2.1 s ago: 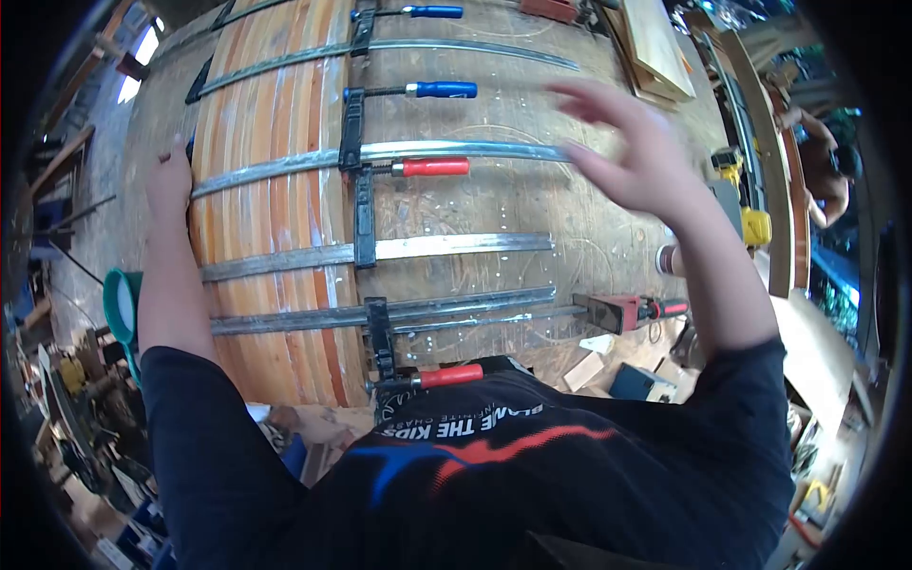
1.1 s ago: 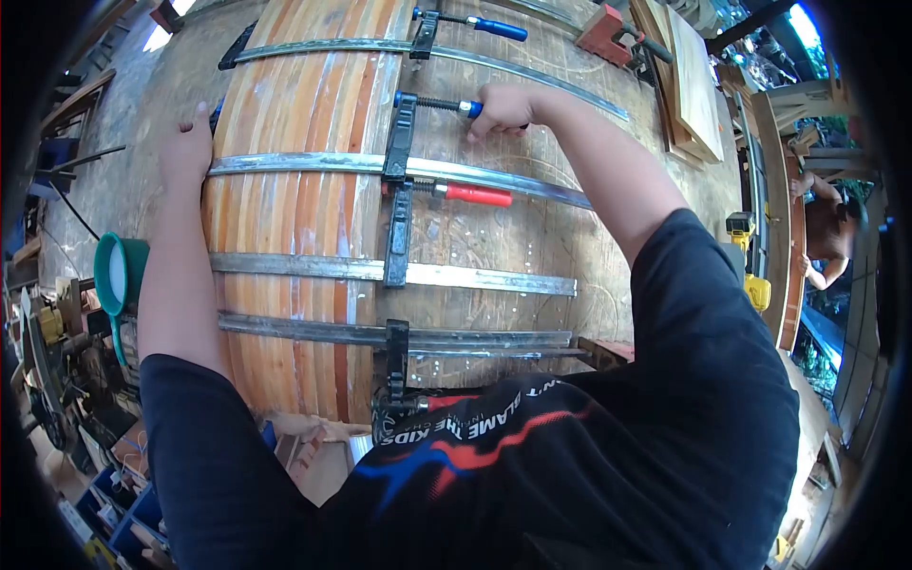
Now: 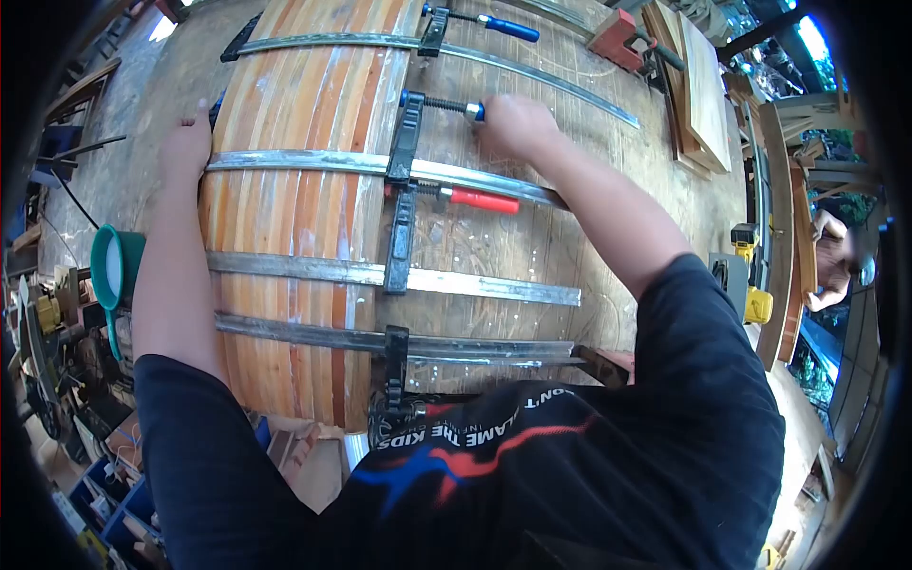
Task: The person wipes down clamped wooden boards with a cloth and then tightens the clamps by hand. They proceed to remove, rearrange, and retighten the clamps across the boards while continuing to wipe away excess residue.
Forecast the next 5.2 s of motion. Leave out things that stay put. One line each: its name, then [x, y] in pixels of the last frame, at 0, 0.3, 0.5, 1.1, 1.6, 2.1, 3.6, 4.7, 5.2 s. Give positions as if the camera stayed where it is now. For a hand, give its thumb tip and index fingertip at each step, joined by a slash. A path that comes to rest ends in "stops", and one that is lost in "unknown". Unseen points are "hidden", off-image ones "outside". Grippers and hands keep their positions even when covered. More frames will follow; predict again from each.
blue-handled steel bar clamp: [400, 164] [401, 164] [400, 164] [398, 165] [399, 165] [401, 167] [504, 184] [514, 189] [499, 184]
left hand: [201, 102]/[187, 124] [200, 101]/[187, 124] [200, 102]/[186, 125] [199, 104]/[185, 129] [198, 102]/[185, 126] [200, 103]/[185, 127] [525, 147]/[516, 119] [542, 146]/[543, 120] [539, 134]/[520, 123]
right hand: [485, 134]/[496, 124] [484, 138]/[499, 130] [486, 134]/[494, 124] [495, 133]/[495, 131] [495, 125]/[492, 121] [490, 127]/[488, 110] [682, 284]/[680, 258] [669, 441]/[671, 433] [648, 435]/[651, 427]

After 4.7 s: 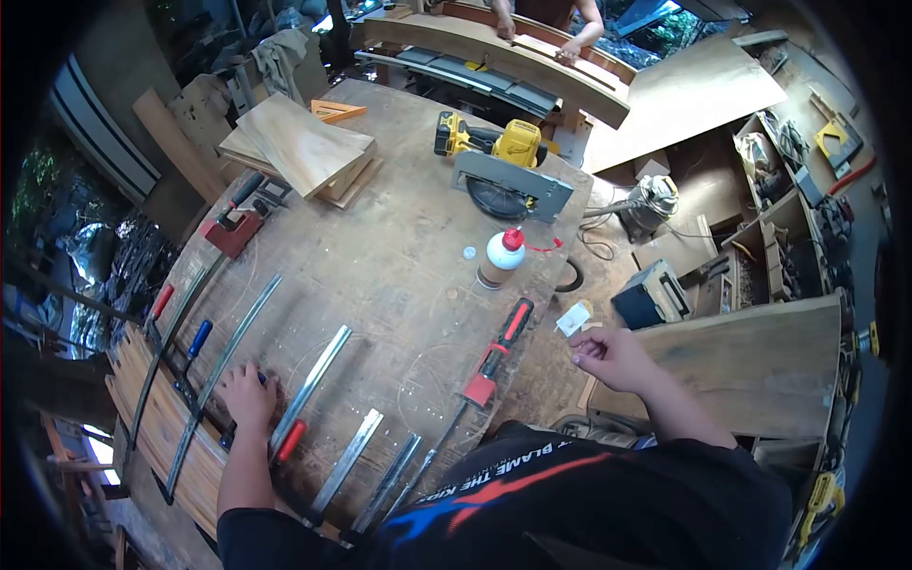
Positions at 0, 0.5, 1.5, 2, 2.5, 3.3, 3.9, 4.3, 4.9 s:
blue-handled steel bar clamp: [282, 427] [281, 428] [292, 409] [264, 458] [257, 470] stops
left hand: [273, 376]/[255, 368] [265, 374]/[257, 379] [269, 378]/[255, 380] [275, 388]/[268, 391] [256, 414]/[253, 406] [327, 520]/[320, 520] outside [479, 553]/[474, 546] [497, 548]/[498, 547]
right hand: [577, 358]/[576, 345] [563, 373]/[564, 358] [569, 390]/[569, 377] [570, 391]/[571, 380] [565, 387]/[559, 373] [480, 437]/[490, 429] [605, 431]/[609, 436] [616, 387]/[617, 393] [617, 374]/[617, 379]

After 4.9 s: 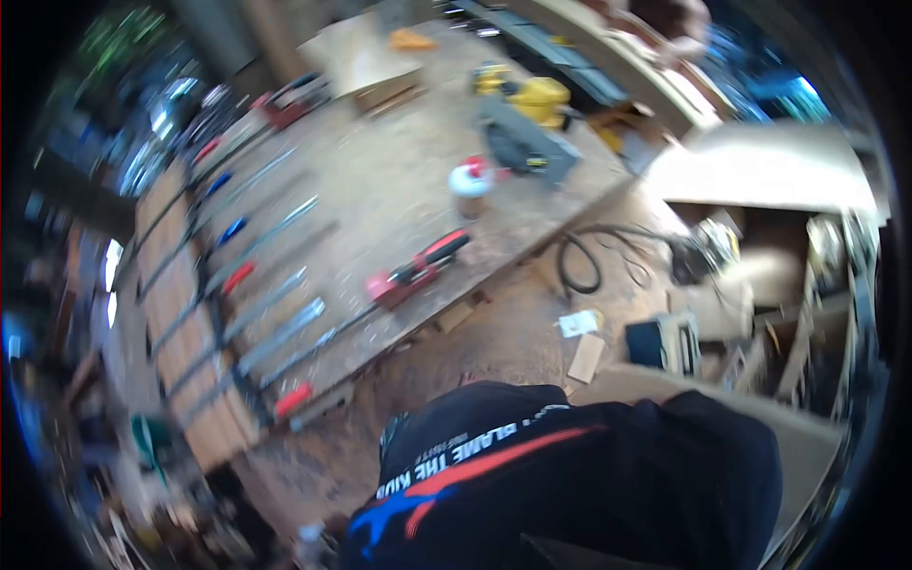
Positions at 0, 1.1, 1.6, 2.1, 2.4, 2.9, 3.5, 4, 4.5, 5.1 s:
blue-handled steel bar clamp: [208, 285] [227, 275] [245, 264] [241, 264] [234, 268] [206, 288] [209, 294] [218, 294] [222, 280] [224, 288]
left hand: [362, 477]/[367, 480] [233, 242]/[231, 223] [251, 226]/[243, 211] [257, 226]/[245, 224] [258, 227]/[250, 226] [196, 194]/[218, 206] [151, 332]/[171, 337] [161, 345]/[184, 345] [221, 245]/[222, 238] [231, 242]/[234, 242]
right hand: [566, 377]/[567, 385] [333, 350]/[330, 312] [370, 363]/[381, 332] [370, 352]/[385, 320] [369, 354]/[385, 323] [332, 350]/[342, 318] [227, 239]/[232, 237] [241, 243]/[249, 239] [238, 233]/[236, 226] [243, 233]/[247, 232]

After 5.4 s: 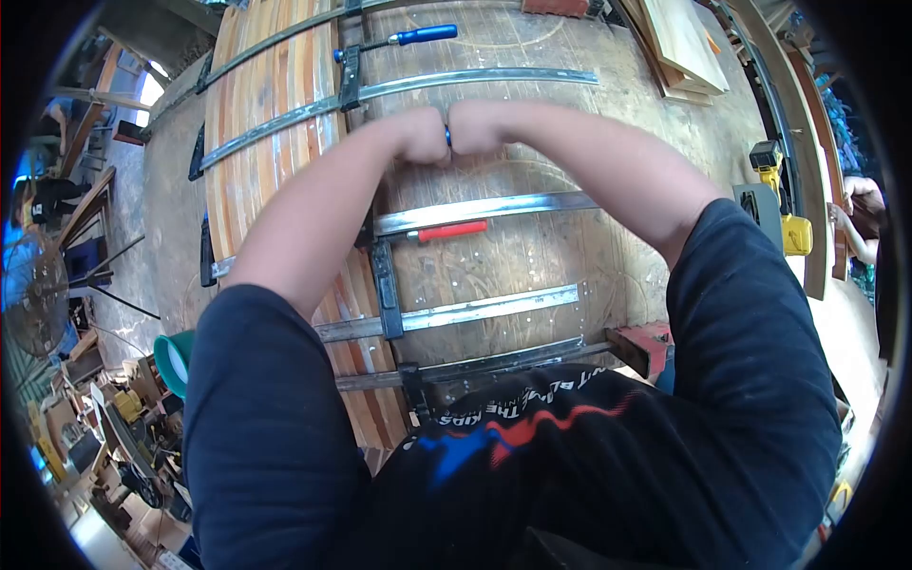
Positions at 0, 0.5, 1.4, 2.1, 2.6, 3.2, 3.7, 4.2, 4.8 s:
blue-handled steel bar clamp: [388, 222] [406, 219] [417, 217] [392, 221] [365, 225] stops
left hand: [442, 167]/[428, 155] [431, 146]/[430, 142] [442, 138]/[442, 140] [445, 151]/[438, 147] [583, 200]/[575, 169] [426, 487]/[429, 467] [442, 525]/[439, 511] [296, 477]/[294, 463] [221, 390]/[205, 357]
right hand: [462, 154]/[466, 151] [468, 143]/[467, 143] [468, 144]/[468, 135] [467, 154]/[470, 147] [614, 284]/[609, 232] [710, 522]/[726, 470] [595, 508]/[592, 489] [427, 509]/[420, 487] [374, 543]/[378, 518]

